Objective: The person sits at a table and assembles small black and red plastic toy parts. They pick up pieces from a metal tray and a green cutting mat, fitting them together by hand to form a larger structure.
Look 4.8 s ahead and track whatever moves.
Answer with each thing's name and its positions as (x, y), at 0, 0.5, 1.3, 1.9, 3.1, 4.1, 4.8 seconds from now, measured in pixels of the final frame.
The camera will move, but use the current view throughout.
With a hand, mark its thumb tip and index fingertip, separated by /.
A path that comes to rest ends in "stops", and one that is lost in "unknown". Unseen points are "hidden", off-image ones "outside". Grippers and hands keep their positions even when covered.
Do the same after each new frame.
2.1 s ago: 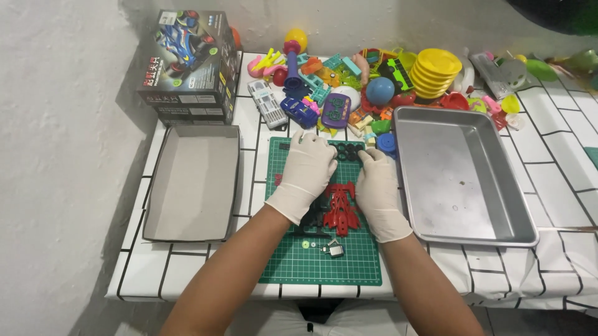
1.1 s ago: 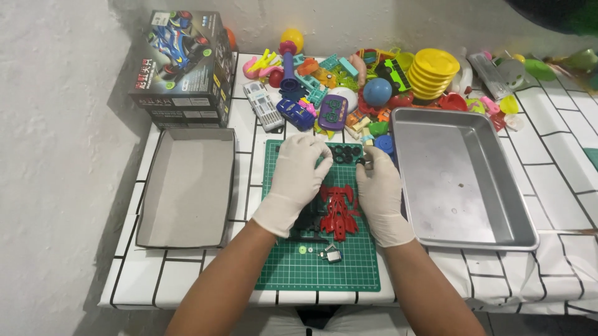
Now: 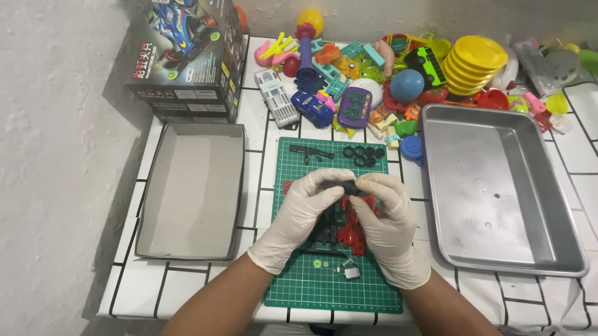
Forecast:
black rubber tire: (347, 186) (352, 189) (350, 188) (349, 187) (348, 185) (348, 191) (369, 173)
black plastic wheel hub: (355, 189) (356, 191) (355, 189) (353, 188) (351, 185) (350, 191) (369, 173)
left hand: (344, 188)/(349, 172) (348, 189)/(351, 171) (347, 194)/(346, 174) (347, 192)/(348, 175) (347, 186)/(348, 174) (342, 184)/(347, 184) (271, 169)/(354, 160)
right hand: (351, 194)/(360, 181) (349, 199)/(363, 178) (351, 197)/(360, 179) (349, 196)/(358, 181) (347, 192)/(354, 178) (339, 197)/(349, 182) (364, 182)/(375, 162)

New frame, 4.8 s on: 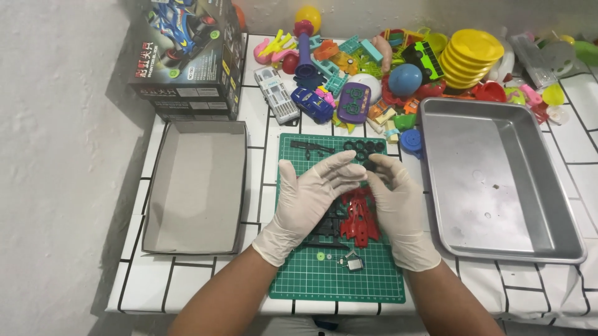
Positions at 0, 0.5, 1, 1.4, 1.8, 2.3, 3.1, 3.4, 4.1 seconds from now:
black rubber tire: (369, 165) (358, 172) (360, 172) (360, 172) (360, 172) (360, 172) (360, 172) hidden hidden
black plastic wheel hub: (369, 165) (358, 172) (360, 173) (360, 173) (360, 173) (360, 173) (360, 173) hidden hidden
black rubber tire: (361, 156) (361, 156) (361, 156) (361, 156) (361, 156) hidden hidden (351, 164) (355, 169)
black plastic wheel hub: (371, 155) (371, 155) (371, 155) (371, 155) (371, 155) (374, 157) (379, 160) (368, 166) (364, 173)
left hand: (273, 162)/(354, 152) (295, 157)/(331, 143) (341, 177)/(341, 153) (347, 177)/(345, 155) (345, 171)/(349, 160) (363, 159)/(360, 157) (351, 157)/(356, 159) (345, 166)/(345, 143) (350, 171)/(356, 157)
right hand: (365, 174)/(375, 154) (360, 178)/(360, 163) (321, 217)/(329, 211) (327, 216)/(331, 222) (351, 184)/(342, 183) (380, 176)/(371, 156) (376, 164)/(376, 148) (367, 170)/(373, 154) (360, 176)/(368, 163)

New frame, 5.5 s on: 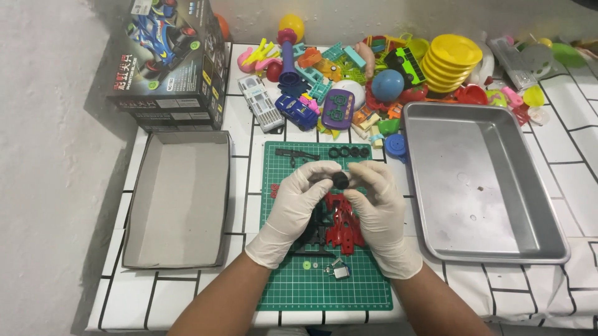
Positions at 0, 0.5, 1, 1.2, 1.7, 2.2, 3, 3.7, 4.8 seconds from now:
left hand: (334, 180)/(338, 164) (342, 190)/(341, 173) (343, 186)/(343, 173) (342, 185)/(343, 172) (339, 183)/(341, 174) (336, 180)/(337, 168) (307, 168)/(315, 156) (308, 166)/(316, 157) (333, 174)/(336, 175)
right hand: (344, 188)/(353, 165) (338, 192)/(347, 176) (339, 189)/(347, 177) (340, 188)/(347, 177) (341, 187)/(347, 176) (335, 187)/(341, 169) (348, 183)/(345, 168) (343, 186)/(342, 165) (370, 177)/(366, 154)

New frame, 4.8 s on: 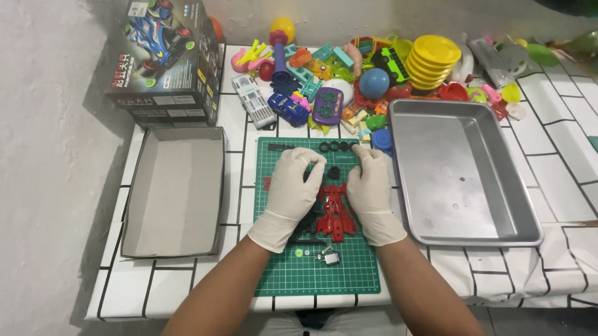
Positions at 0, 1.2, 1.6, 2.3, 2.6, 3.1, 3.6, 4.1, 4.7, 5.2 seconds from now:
black rubber tire: (324, 147) (316, 163) (316, 160) (324, 163) stops
black plastic wheel hub: (355, 146) (337, 159) (328, 165) stops
left hand: (322, 164)/(325, 165) (320, 169)/(321, 152) (309, 162)/(317, 148) (322, 167)/(323, 157) (320, 166)/(322, 158) (320, 165)/(323, 157) (324, 171)/(326, 158) (324, 171)/(326, 157) (324, 169)/(327, 160) (320, 166)/(324, 157)
right hand: (358, 169)/(354, 147) (338, 164)/(336, 148) (328, 172)/(331, 158) (325, 173)/(333, 161) (324, 173)/(332, 162) (327, 171)/(337, 156) (326, 175)/(336, 161) (327, 175)/(334, 161) (330, 172)/(335, 162) (328, 172)/(331, 159)

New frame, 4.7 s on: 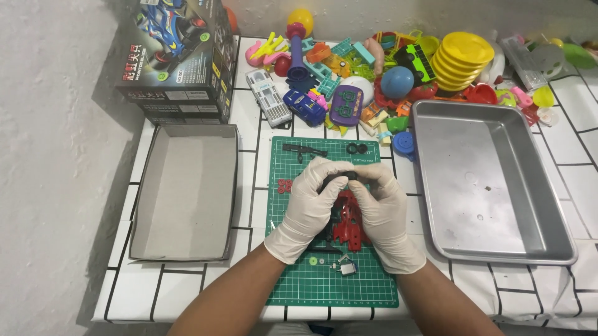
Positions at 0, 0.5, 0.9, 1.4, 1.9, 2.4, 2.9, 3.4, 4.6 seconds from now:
black rubber tire: (350, 175) (347, 172) (348, 175) (346, 179) (341, 181) (368, 164) (357, 174) (355, 174) hidden
black plastic wheel hub: (353, 175) (349, 172) (350, 175) (347, 179) (342, 181) (368, 164) (357, 174) (355, 174) hidden
left hand: (346, 176)/(350, 166) (341, 172)/(345, 162) (341, 171)/(344, 164) (337, 170)/(341, 170) (331, 166)/(338, 171) (312, 164)/(331, 149) (298, 162)/(326, 144) (305, 164)/(326, 149) (355, 153)/(351, 147)
right hand: (350, 178)/(356, 168) (348, 178)/(352, 164) (341, 181)/(348, 162) (342, 185)/(344, 166) (336, 186)/(342, 171) (368, 173)/(370, 154) (355, 181)/(350, 162) (355, 183)/(350, 161) (368, 165)/(365, 154)

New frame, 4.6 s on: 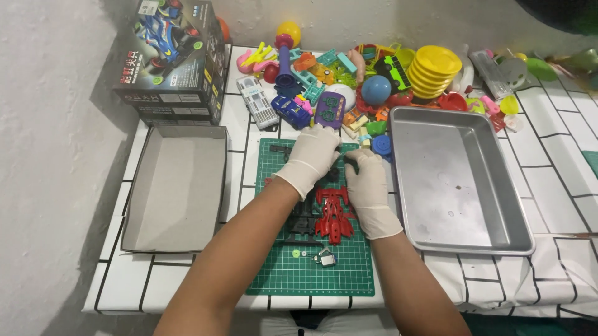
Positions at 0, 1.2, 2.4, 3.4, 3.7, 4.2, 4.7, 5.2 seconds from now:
left hand: (337, 154)/(333, 148) (319, 175)/(324, 160) (327, 179)/(329, 161) (326, 176)/(324, 159) (325, 175)/(326, 160) stops
right hand: (349, 166)/(346, 155) (324, 178)/(331, 164) stops

